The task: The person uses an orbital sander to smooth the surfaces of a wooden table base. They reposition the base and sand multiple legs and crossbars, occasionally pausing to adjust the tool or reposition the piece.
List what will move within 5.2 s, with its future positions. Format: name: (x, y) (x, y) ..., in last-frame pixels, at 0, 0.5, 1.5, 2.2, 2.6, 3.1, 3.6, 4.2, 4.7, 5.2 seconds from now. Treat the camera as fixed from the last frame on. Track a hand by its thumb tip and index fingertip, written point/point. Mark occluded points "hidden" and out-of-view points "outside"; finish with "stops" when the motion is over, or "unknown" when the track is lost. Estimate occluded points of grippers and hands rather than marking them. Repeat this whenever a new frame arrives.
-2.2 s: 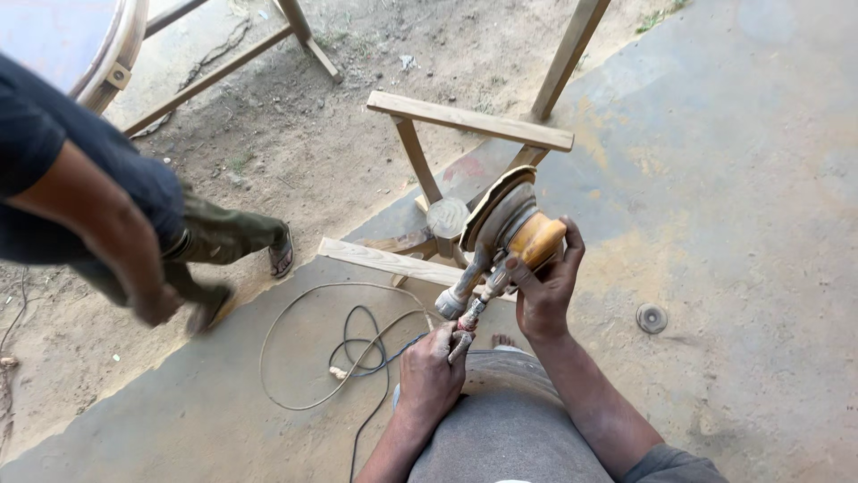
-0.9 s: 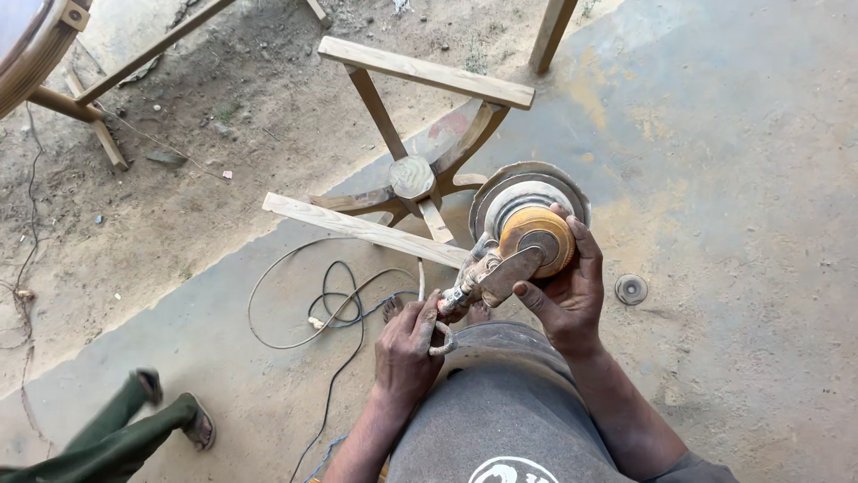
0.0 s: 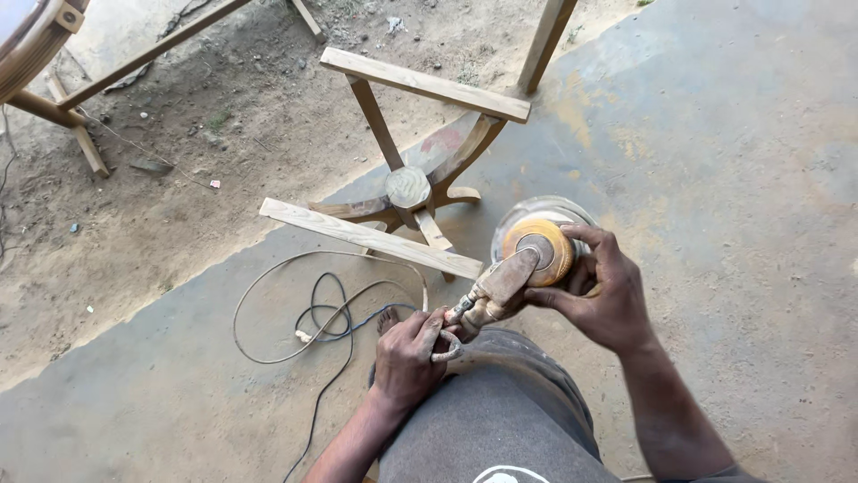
orange and grey orbital sander: (534, 252) (528, 303) (504, 316) (457, 277) (450, 266) (453, 277) (358, 239) (385, 141) (353, 213) (412, 154)
long grey air hose: (424, 293) (353, 283) (372, 288) (307, 352) (205, 274) (91, 88) (19, 21) hidden hidden outside
left hand: (451, 328)/(443, 308) (433, 321)/(435, 323) (417, 331)/(414, 337) (413, 330)/(409, 327) (387, 292)/(374, 285) (373, 230)/(372, 226) (326, 241)/(308, 192) (204, 142)/(244, 123) (224, 101)/(222, 59) (265, 181)/(263, 165)
right hand: (530, 291)/(564, 230) (530, 275)/(537, 267) (538, 294)/(499, 313) (491, 281)/(481, 261) (458, 324)/(480, 250) (436, 266)/(393, 270) (382, 272)/(406, 213) (356, 253)/(383, 179) (316, 228)/(300, 158) (357, 219)/(356, 159)

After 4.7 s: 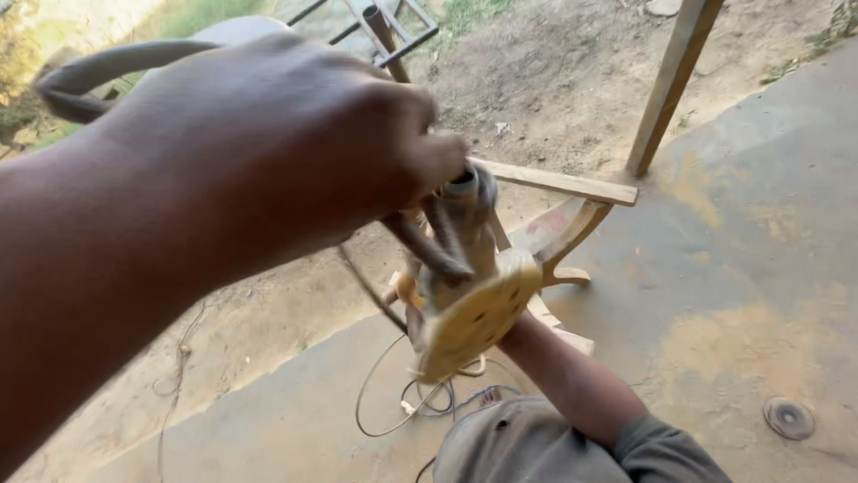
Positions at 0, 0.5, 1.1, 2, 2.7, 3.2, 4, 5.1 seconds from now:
orange and grey orbital sander: (466, 287) (516, 240) (474, 287) (500, 312) (451, 245) (513, 339) (571, 330) (558, 417)
long grey air hose: (107, 64) (192, 145) (215, 200) (73, 164) (95, 234) (125, 264) (329, 345) outside
left hand: (391, 211)/(392, 185) (412, 262)/(412, 252) (400, 291)/(413, 255) (414, 280)/(409, 241) (356, 298)/(340, 280) (449, 327)/(415, 304) (422, 353)/(455, 323) (596, 464)/(590, 457)
right hand: (434, 299)/(424, 243) (468, 293)/(469, 244) (451, 308)/(473, 257) (446, 302)/(469, 256) (416, 335)/(467, 281) (469, 367)/(467, 275) (606, 321)/(546, 274) (544, 398)/(546, 406)

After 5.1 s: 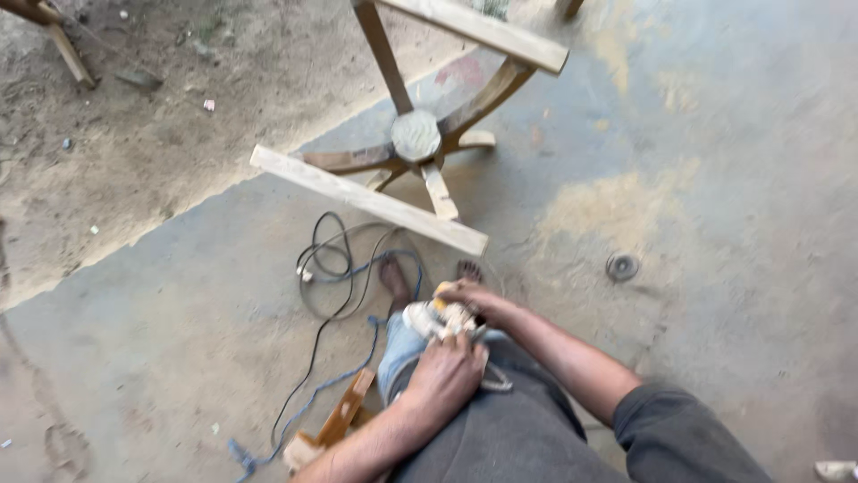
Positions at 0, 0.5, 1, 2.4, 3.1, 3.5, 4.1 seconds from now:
orange and grey orbital sander: (442, 311) (441, 214) (523, 328) (474, 268) (377, 217) (491, 267) (375, 201)
long grey air hose: (499, 381) (325, 421) (298, 320) (541, 351) (437, 292) (539, 333) (425, 278)
left hand: (471, 360)/(467, 352) (337, 471)/(291, 408) (269, 343)/(273, 329) (496, 333)/(506, 271) (390, 273)/(391, 218) (512, 339)/(530, 288) (383, 251)/(378, 201)
right hand: (431, 291)/(433, 292) (451, 225)/(471, 180) (531, 357)/(585, 319) (485, 279)/(496, 247) (378, 222)/(382, 195) (501, 274)/(509, 253) (380, 226)/(383, 199)

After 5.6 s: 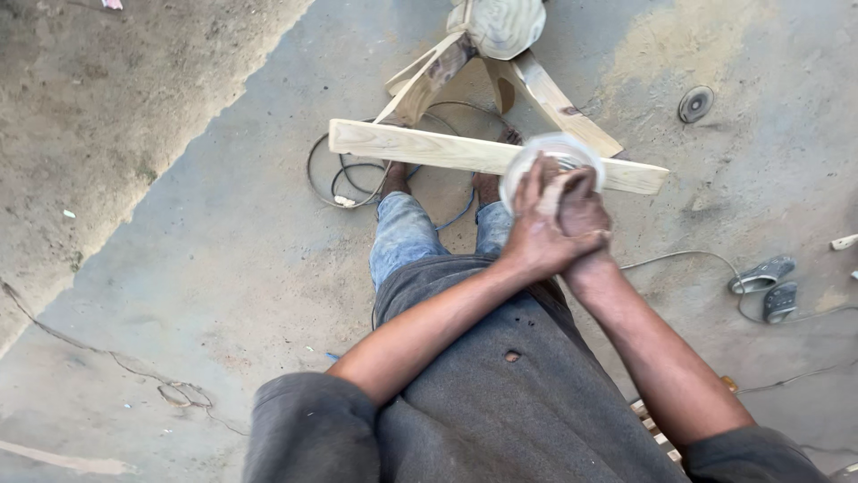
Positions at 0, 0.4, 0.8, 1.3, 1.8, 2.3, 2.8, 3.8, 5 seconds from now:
orange and grey orbital sander: (554, 174) (393, 133) (500, 144) (393, 117) (397, 119) (459, 143) (414, 140) (424, 153) (601, 207)
long grey air hose: (660, 258) (543, 219) (568, 278) (272, 149) (268, 152) (284, 142) (540, 249) (593, 282) (723, 313)
left hand: (605, 243)/(578, 173) (445, 176)/(392, 123) (567, 195)/(527, 129) (448, 147)/(386, 98) (467, 151)/(408, 98) (544, 193)/(502, 125) (476, 202)/(439, 131) (451, 202)/(424, 131) (600, 251)/(594, 179)
right hand: (583, 204)/(572, 156) (438, 141)/(392, 103) (550, 159)/(515, 120) (443, 127)/(395, 100) (453, 117)/(404, 90) (510, 150)/(466, 116) (446, 150)/(404, 103) (401, 179)/(399, 133) (579, 260)/(577, 175)

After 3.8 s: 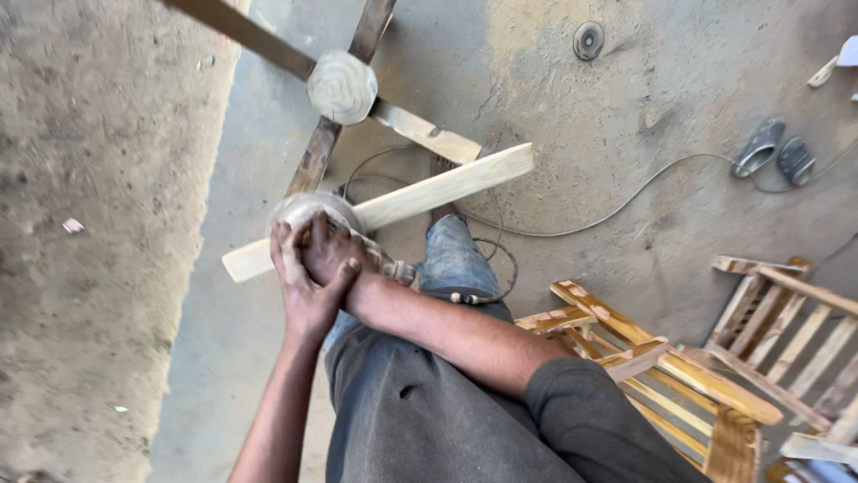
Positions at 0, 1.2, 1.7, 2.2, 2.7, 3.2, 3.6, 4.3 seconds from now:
orange and grey orbital sander: (319, 233) (497, 195) (464, 199) (528, 180) (524, 161) (524, 178) (519, 168) (546, 181)
long grey air hose: (512, 268) (621, 250) (613, 240) (638, 179) (655, 217) (604, 224) (599, 162) (633, 163)
left hand: (355, 264)/(302, 220) (511, 236)/(469, 179) (486, 239)/(441, 185) (583, 293)/(585, 252) (370, 200)/(348, 188) (365, 204)/(347, 194) (363, 212)/(344, 207) (369, 207)/(349, 201)
right hand: (318, 261)/(295, 226) (501, 251)/(455, 183) (434, 228)/(434, 183) (540, 150)/(509, 150) (517, 171)/(543, 134) (506, 211)/(538, 161) (534, 141)/(494, 142) (533, 193)/(570, 150)

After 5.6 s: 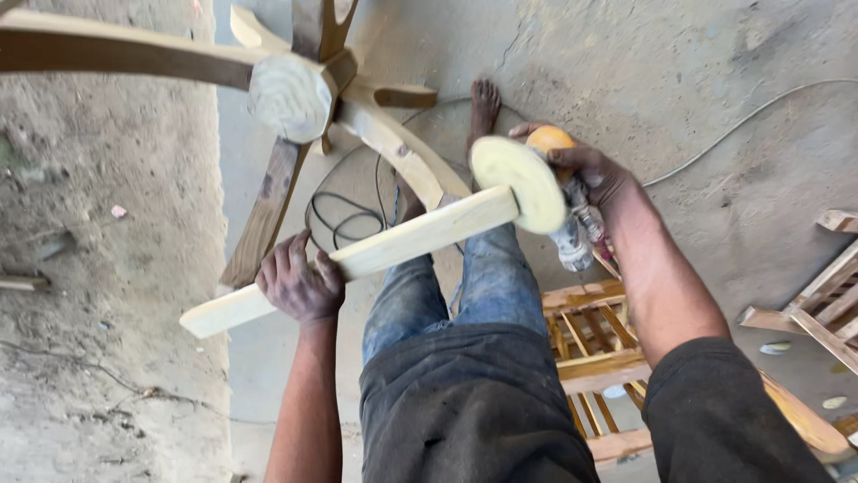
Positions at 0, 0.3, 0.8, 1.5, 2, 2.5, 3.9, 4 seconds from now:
orange and grey orbital sander: (534, 182) (536, 193) (437, 252) (559, 181) (524, 210) (533, 230) (393, 271) (443, 239)
long grey air hose: (668, 174) (665, 188) (611, 260) (645, 141) (579, 137) (610, 167) (576, 291) (568, 305)
left hand: (322, 246)/(306, 231) (326, 242)/(313, 227) (314, 245)/(305, 230) (311, 264)/(303, 250) (309, 276)/(302, 267) (308, 276)/(303, 270) (289, 270)/(273, 233) (298, 260)/(281, 223)
right hand: (554, 164)/(518, 143) (528, 200)/(566, 135) (416, 286)/(410, 241) (575, 163)/(517, 151) (540, 184)/(480, 196) (549, 207)/(496, 210) (381, 292)/(375, 256) (431, 276)/(449, 227)

